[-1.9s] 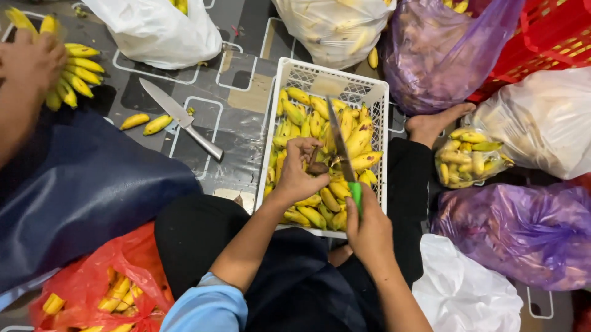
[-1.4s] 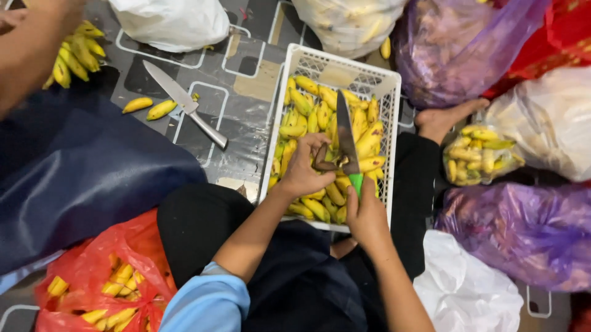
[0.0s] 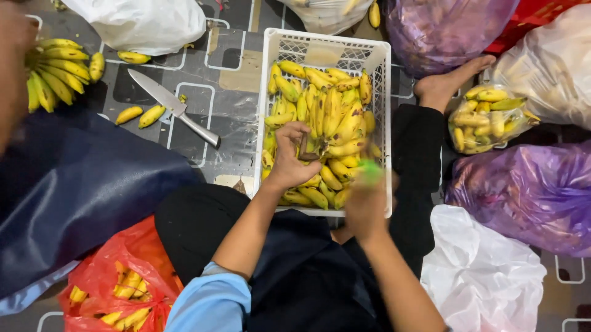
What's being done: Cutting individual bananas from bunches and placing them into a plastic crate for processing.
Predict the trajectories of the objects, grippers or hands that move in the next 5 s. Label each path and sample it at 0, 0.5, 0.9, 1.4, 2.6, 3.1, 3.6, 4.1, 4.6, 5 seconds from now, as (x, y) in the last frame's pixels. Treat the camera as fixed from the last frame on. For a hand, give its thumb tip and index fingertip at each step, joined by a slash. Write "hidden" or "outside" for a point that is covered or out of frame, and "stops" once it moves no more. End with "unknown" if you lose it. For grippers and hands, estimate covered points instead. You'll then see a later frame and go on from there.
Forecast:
green-handled knife: (370, 159) (328, 142) (340, 153) (400, 145) (341, 159) (397, 176) (349, 153) stops
banana bunch with thick stalk: (328, 129) (331, 132) (333, 145) (333, 142) (327, 150) (332, 154) (331, 159) (310, 171) stops
small cluster of yellow bananas: hidden hidden hidden hidden hidden hidden (333, 132) (327, 129) (317, 128) (316, 126)
left hand: (313, 158)/(298, 138) (317, 161)/(306, 145) (315, 169)/(306, 150) (310, 165)/(298, 148) (309, 171)/(298, 155) (311, 173)/(303, 157) (324, 146)/(306, 154) (341, 130)/(316, 89) (315, 124)/(307, 94) (307, 123)/(302, 96)
right hand: (356, 182)/(373, 173) (325, 178)/(336, 170) (329, 181)/(332, 173) (345, 183)/(350, 170) (322, 182)/(327, 180) (354, 182)/(364, 167) (357, 132)/(358, 129) (316, 167)/(337, 150) (358, 115)/(392, 102) (319, 134)/(337, 118)

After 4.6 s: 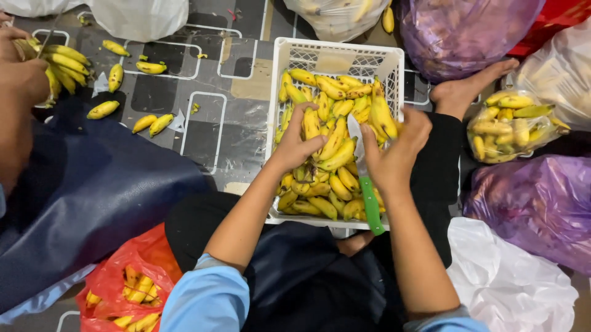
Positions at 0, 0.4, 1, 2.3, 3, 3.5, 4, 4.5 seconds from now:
banana bunch with thick stalk: (312, 183) (312, 183) (312, 183) (312, 183) (312, 183) (312, 183) (312, 183) (325, 194)
small cluster of yellow bananas: (325, 140) (324, 138) (311, 144) (281, 127) hidden hidden hidden hidden
single spotted banana: hidden hidden hidden hidden hidden hidden (389, 115) (370, 84)
left hand: (322, 137)/(314, 106) (315, 136)/(310, 108) (303, 132)/(290, 113) (298, 130)/(273, 111) (321, 133)/(300, 101) (314, 125)/(316, 104) (300, 122)/(288, 98) (320, 201)/(303, 171)
right hand: (366, 128)/(402, 115) (327, 148)/(345, 130) (357, 176)/(376, 175) (335, 170)/(353, 165) (329, 156)/(330, 135) (338, 136)/(343, 119) (373, 127)/(413, 105) (332, 190)/(347, 175)

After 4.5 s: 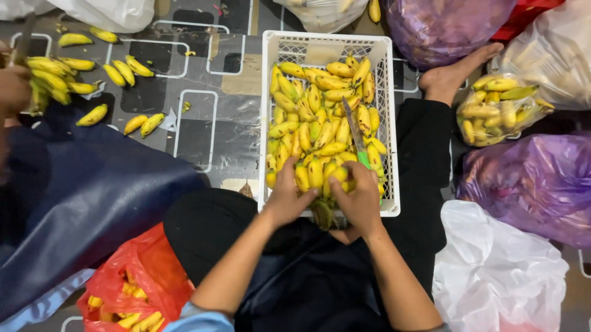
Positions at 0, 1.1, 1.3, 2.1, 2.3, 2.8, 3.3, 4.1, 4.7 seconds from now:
green-handled knife: (358, 143) (388, 175) (403, 181) (521, 268) (479, 315) outside outside (339, 280) (345, 247)
banana bunch with thick stalk: (322, 183) (338, 208) (342, 213) (354, 204) (362, 214) (350, 237) (305, 294) (321, 231) (323, 211)
left hand: (317, 191)/(298, 163) (322, 213)/(306, 210) (313, 206)/(314, 215) (329, 204)/(310, 187) (330, 206)/(313, 185) (328, 217)/(314, 196) (314, 230)/(303, 215) (316, 195)/(307, 180) (313, 183)/(305, 170)
right hand: (328, 180)/(342, 164) (362, 180)/(371, 159) (375, 182)/(381, 163) (426, 231)/(429, 216) (394, 250)/(399, 227) (371, 264)/(382, 240) (345, 271)/(358, 247) (355, 221)/(348, 211) (345, 214)/(346, 202)

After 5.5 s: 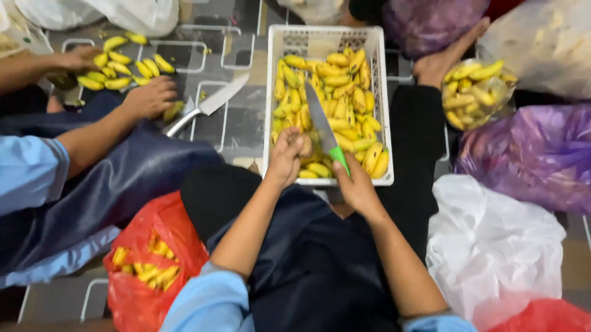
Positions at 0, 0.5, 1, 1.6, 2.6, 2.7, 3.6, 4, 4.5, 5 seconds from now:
green-handled knife: (328, 138) (328, 140) (312, 143) (270, 118) (267, 124) (266, 120) (290, 77) (271, 89) (291, 82) (273, 113)
banana bunch with thick stalk: (319, 144) (322, 139) (282, 123) (278, 129) (276, 122) (277, 123) (279, 125) (276, 127) (279, 125) (278, 131)
left hand: (303, 138)/(297, 129) (295, 130)/(295, 136) (250, 123)/(252, 121) (260, 130)/(251, 133) (260, 131)/(251, 132) (260, 132)/(250, 133) (257, 128)/(251, 130) (256, 129)/(250, 131) (257, 130)/(249, 132) (264, 127)/(254, 129)
right hand: (334, 160)/(335, 154) (333, 168)/(338, 156) (319, 171)/(323, 160) (277, 145)/(284, 128) (281, 143)/(291, 143) (277, 146)/(286, 139) (285, 118)/(298, 112) (276, 123)/(290, 118) (280, 127)/(291, 126) (279, 137)/(290, 137)

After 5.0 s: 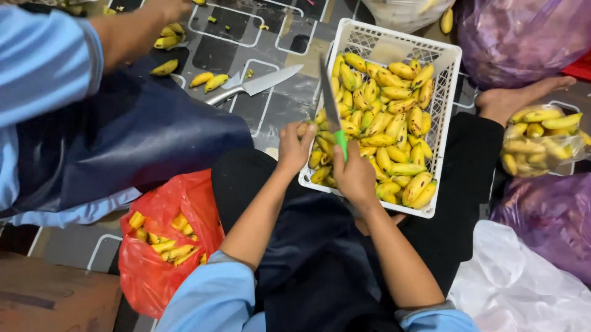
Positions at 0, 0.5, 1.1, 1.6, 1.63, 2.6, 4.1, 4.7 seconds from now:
green-handled knife: (334, 118) (337, 100) (331, 133) (429, 113) (430, 113) (343, 96) (316, 108) (349, 80)
banana bunch with thick stalk: (328, 134) (325, 130) (329, 133) (370, 106) (371, 104) (326, 102) (326, 105) (323, 109)
left hand: (315, 127)/(301, 125) (305, 127)/(300, 132) (316, 131)/(303, 132) (356, 116)/(357, 85) (355, 114)/(357, 83) (314, 112)/(310, 87) (313, 119)/(301, 98) (311, 121)/(301, 99)
right hand: (335, 147)/(344, 147) (335, 133)/(348, 135) (337, 151)/(341, 158) (420, 147)/(408, 156) (421, 147)/(410, 157) (338, 130)/(348, 122) (320, 134)/(330, 134) (338, 126)/(346, 110)

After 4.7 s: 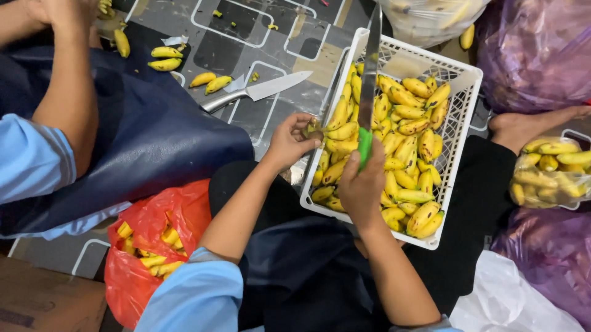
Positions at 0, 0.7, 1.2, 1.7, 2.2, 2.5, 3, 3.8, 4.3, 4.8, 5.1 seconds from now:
green-handled knife: (367, 113) (352, 122) (328, 134) (345, 132) (348, 131) (349, 141) (417, 179) (402, 189) stops
banana bunch with thick stalk: (332, 131) (328, 134) (320, 132) (308, 130) (290, 128) (288, 121) (293, 134) (426, 268) outside outside outside
left hand: (318, 144)/(310, 118) (320, 143)/(310, 119) (315, 141)/(304, 119) (314, 141)/(306, 122) (305, 134)/(293, 122) (292, 121)/(285, 113) (300, 122)/(299, 121) (333, 180)/(330, 171) (333, 188)/(336, 175) (374, 209)/(369, 202) (441, 245)/(436, 216)
right hand: (349, 160)/(360, 142) (343, 155)/(355, 142) (331, 162)/(340, 149) (342, 164)/(350, 151) (343, 167)/(353, 151) (347, 171)/(357, 155) (411, 214)/(427, 197) (409, 265)/(427, 243) outside outside outside

